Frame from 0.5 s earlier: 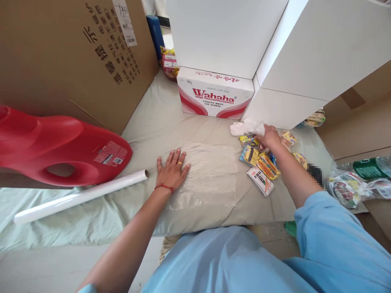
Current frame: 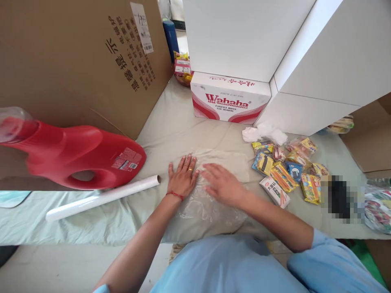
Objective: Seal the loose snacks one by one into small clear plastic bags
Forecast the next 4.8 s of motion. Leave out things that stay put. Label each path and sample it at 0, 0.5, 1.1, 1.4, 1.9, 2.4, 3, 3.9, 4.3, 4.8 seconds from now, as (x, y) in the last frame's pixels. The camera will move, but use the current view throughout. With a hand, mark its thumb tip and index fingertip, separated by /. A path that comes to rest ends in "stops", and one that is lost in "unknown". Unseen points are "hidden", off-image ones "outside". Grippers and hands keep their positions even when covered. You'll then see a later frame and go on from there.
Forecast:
clear plastic bag: (215, 186) (215, 186) (215, 186) (215, 186) (228, 182) (223, 186) (215, 189) (217, 190) (206, 199) (219, 198)
bowl of wrapped snacks: (184, 70) (184, 70) (166, 111) (178, 122) (204, 132) stops
left hand: (197, 171)/(197, 158) (194, 166)/(193, 155) (180, 134)/(180, 126) (187, 141)/(190, 139) (209, 182)/(219, 176) (183, 189)/(193, 185) (185, 187)/(183, 192) (188, 196)/(188, 200) (175, 215)/(173, 218) (190, 202)/(195, 201)
right hand: (211, 181)/(205, 167) (233, 168)/(232, 158) (249, 204)/(242, 198) (230, 207)/(221, 198) (237, 214)/(227, 205) (251, 208)/(240, 202) (222, 218)/(212, 212) (214, 225)/(203, 216) (227, 211)/(220, 200) (230, 215)/(223, 211)

